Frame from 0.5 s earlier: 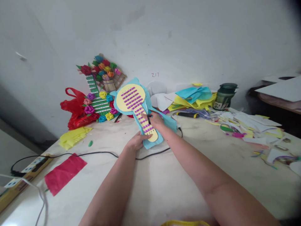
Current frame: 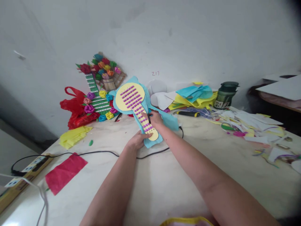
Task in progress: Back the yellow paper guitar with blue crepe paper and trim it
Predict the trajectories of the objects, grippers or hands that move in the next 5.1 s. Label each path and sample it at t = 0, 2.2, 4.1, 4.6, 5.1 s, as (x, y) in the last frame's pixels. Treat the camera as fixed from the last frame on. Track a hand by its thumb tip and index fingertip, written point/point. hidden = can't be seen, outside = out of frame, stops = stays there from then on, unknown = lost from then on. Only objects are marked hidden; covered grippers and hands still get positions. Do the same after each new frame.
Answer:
yellow paper guitar with blue backing: (137, 110) (139, 109) (144, 109) (141, 109) (137, 110)
black-handled scissors: (149, 117) (151, 109) (157, 105) (156, 102) (168, 105)
blue crepe paper offcut: (169, 120) (169, 117) (168, 117) (164, 125) (168, 125)
right hand: (143, 115)/(147, 118) (147, 105)/(148, 111) (151, 100)/(155, 105) (152, 97)/(153, 104) (161, 105)/(165, 105)

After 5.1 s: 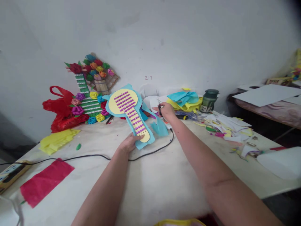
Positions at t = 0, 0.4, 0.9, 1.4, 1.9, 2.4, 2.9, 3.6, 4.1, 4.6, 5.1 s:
yellow paper guitar with blue backing: (130, 113) (130, 113) (124, 113) (129, 111) (128, 111) (130, 111) (131, 109) (136, 109) (131, 108) stops
black-handled scissors: (160, 109) (155, 116) (166, 107) (206, 107) (181, 121) (178, 123) (181, 126) stops
blue crepe paper offcut: (159, 127) (159, 128) (164, 121) (198, 118) (202, 118) stops
left hand: (144, 136)/(145, 131) (144, 136)/(145, 130) (142, 133)/(141, 128) (144, 135)/(144, 130) (145, 136)/(144, 130) (145, 137)/(144, 130) (145, 138)/(145, 130) (146, 139)/(147, 131) (145, 137)/(145, 130) (143, 135)/(143, 129) (131, 131)/(130, 131)
right hand: (153, 108)/(157, 108) (155, 119)/(156, 116) (165, 110)/(167, 107) (202, 112)/(206, 110) (180, 125)/(183, 122) (176, 121)/(176, 121) (139, 131)/(140, 130) (141, 128)/(140, 125) (144, 135)/(140, 129) (141, 133)/(139, 130) (142, 132)/(141, 129)

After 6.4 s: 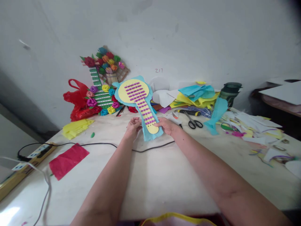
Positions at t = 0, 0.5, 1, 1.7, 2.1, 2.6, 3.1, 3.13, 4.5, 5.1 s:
yellow paper guitar with blue backing: (140, 103) (140, 104) (139, 106) (139, 106) (140, 107) (141, 106) (143, 103) (143, 103) (145, 98) (144, 106)
left hand: (142, 122)/(139, 118) (144, 122)/(146, 117) (144, 123)/(145, 118) (143, 123)/(144, 120) (142, 120)/(144, 119) (147, 124)/(148, 120) (148, 123)/(147, 119) (148, 123)/(147, 119) (149, 116)/(148, 112) (147, 118)/(147, 115)
right hand: (152, 124)/(149, 121) (153, 123)/(149, 121) (154, 124)/(149, 121) (153, 124)/(149, 121) (152, 124)/(150, 123) (152, 124)/(150, 122) (150, 125)/(148, 121) (150, 125)/(148, 121) (189, 117)/(189, 116) (158, 120)/(159, 117)

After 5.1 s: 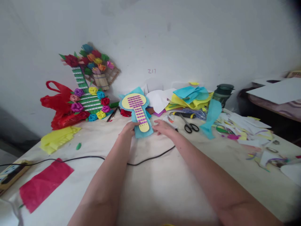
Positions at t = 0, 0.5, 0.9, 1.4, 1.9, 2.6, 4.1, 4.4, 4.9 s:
left hand: (141, 123)/(141, 120) (142, 123)/(142, 121) (142, 124)/(141, 122) (141, 125)/(139, 123) (141, 127)/(140, 126) (141, 133)/(137, 118) (142, 131)/(143, 126) (143, 131)/(143, 126) (143, 128)/(144, 127)
right hand: (153, 126)/(154, 121) (148, 129)/(146, 127) (145, 131)/(147, 130) (141, 132)/(144, 131) (141, 131)/(144, 131) (143, 129)/(144, 129) (145, 129)/(143, 128) (146, 128)/(143, 127) (143, 128)/(142, 128)

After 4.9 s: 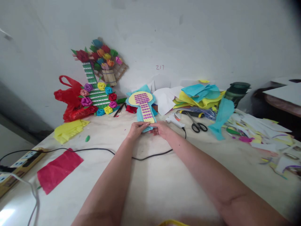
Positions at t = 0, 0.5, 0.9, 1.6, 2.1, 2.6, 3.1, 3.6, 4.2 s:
right hand: (150, 125)/(149, 124) (150, 125)/(149, 125) (150, 125)/(149, 125) (151, 126)/(148, 126) (152, 128)/(149, 127) (153, 119)/(153, 125) (151, 129)/(148, 121) (150, 125)/(150, 126) (150, 123)/(149, 122)

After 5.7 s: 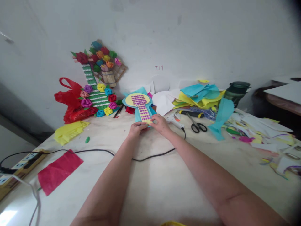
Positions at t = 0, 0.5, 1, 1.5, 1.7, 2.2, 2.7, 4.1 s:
black-handled scissors: (195, 125) (195, 125) (186, 116) (190, 120) (179, 112) (156, 121) (152, 123) (151, 125)
right hand: (150, 124)/(151, 123) (151, 123)/(152, 121) (184, 115)/(185, 113) (190, 120)/(190, 117) (180, 115)/(178, 115) (160, 122)/(152, 120) (154, 123)/(156, 125) (153, 125)/(155, 125)

